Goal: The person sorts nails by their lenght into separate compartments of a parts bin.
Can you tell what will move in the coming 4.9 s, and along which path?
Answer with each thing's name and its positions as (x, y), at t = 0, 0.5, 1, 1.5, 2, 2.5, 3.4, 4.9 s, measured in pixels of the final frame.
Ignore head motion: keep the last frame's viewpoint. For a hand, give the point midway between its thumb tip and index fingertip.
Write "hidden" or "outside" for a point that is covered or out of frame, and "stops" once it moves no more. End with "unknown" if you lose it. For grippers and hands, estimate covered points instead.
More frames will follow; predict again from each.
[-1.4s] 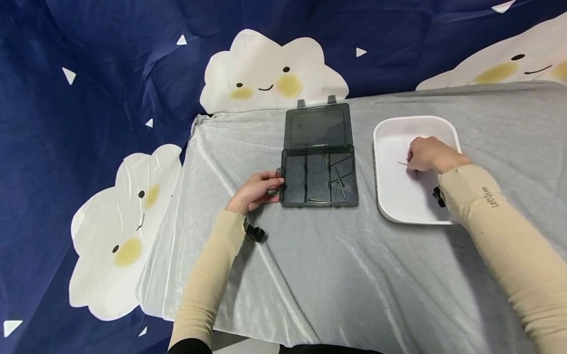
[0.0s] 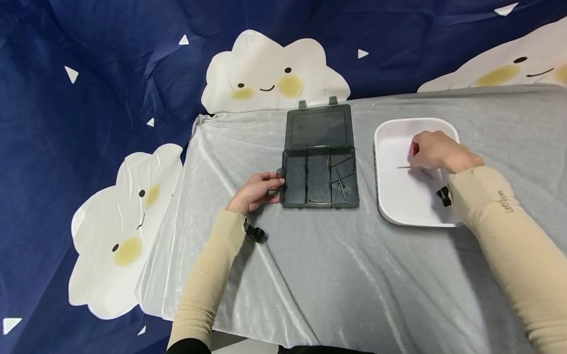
short brass nail: hidden (411, 147) (403, 138) (388, 137) (363, 139) (343, 153) (322, 174) (311, 179)
right hand: (420, 161) (420, 147) (411, 140) (395, 137) (372, 139) (352, 151) (331, 176) (333, 172)

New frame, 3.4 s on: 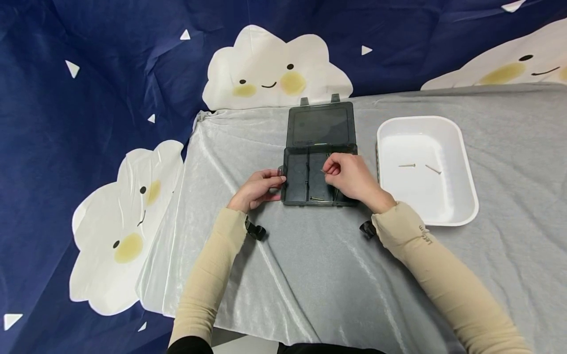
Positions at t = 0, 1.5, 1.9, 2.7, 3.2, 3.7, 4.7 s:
short brass nail: (324, 172) (313, 177) stops
right hand: (333, 174) (336, 170) (365, 144) (414, 146) (415, 162) (413, 166) (417, 168)

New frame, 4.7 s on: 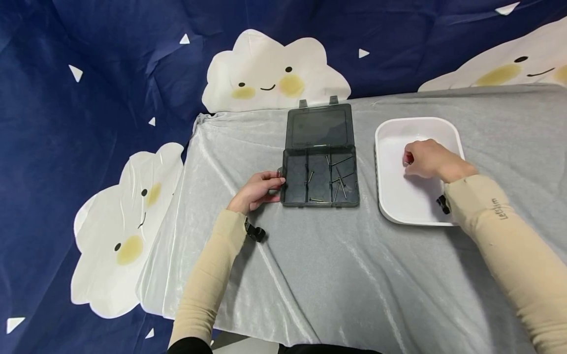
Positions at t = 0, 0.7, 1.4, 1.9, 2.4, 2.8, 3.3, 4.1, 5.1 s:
short brass nail: (408, 164) (413, 154) (409, 145) (398, 141) (384, 141) (369, 147) (348, 158) (328, 176) (319, 188)
right hand: (414, 168) (421, 154) (414, 146) (405, 143) (392, 141) (378, 145) (356, 157) (332, 176) (326, 188)

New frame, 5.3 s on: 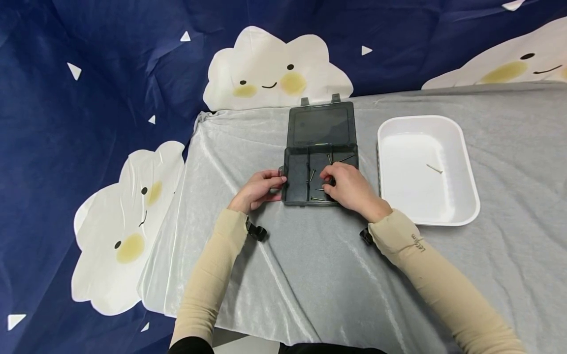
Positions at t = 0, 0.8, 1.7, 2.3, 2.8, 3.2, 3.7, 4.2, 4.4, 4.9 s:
short brass nail: (434, 168) (434, 168) (434, 168) hidden hidden hidden hidden hidden (419, 168) (419, 154)
right hand: (329, 182) (368, 147) (429, 148) (441, 161) (440, 161) (440, 163) (436, 168) (430, 170) (428, 168) (428, 154)

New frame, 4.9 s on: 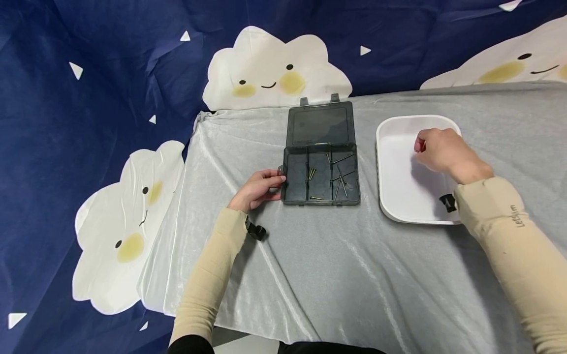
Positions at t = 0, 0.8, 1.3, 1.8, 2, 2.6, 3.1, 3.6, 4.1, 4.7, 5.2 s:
short brass nail: (417, 153) (410, 138) (387, 141) (354, 150) (343, 153) (322, 173) (320, 183) (320, 187) (309, 177) stops
left hand: (292, 177) (292, 177) (292, 177) (292, 177) (292, 177) (292, 176) (292, 177) (292, 177) (291, 177) (292, 176) (287, 150)
right hand: (426, 153) (415, 139) (394, 142) (364, 151) (353, 156) (332, 174) (330, 184) (329, 188) (329, 183) (340, 149) (355, 140)

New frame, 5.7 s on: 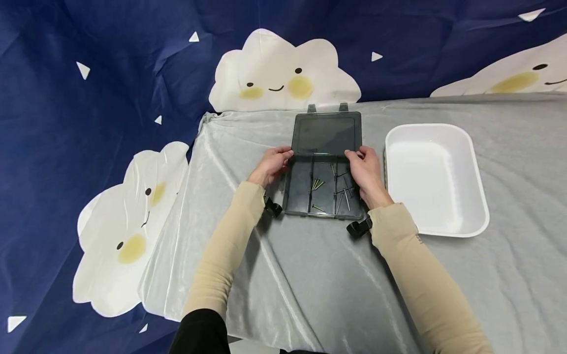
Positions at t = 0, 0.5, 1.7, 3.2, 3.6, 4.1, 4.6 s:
left hand: (299, 149) (299, 146) (294, 131) (307, 203) (312, 208) stops
right hand: (362, 148) (366, 142) (373, 122) (357, 209) (349, 210) stops

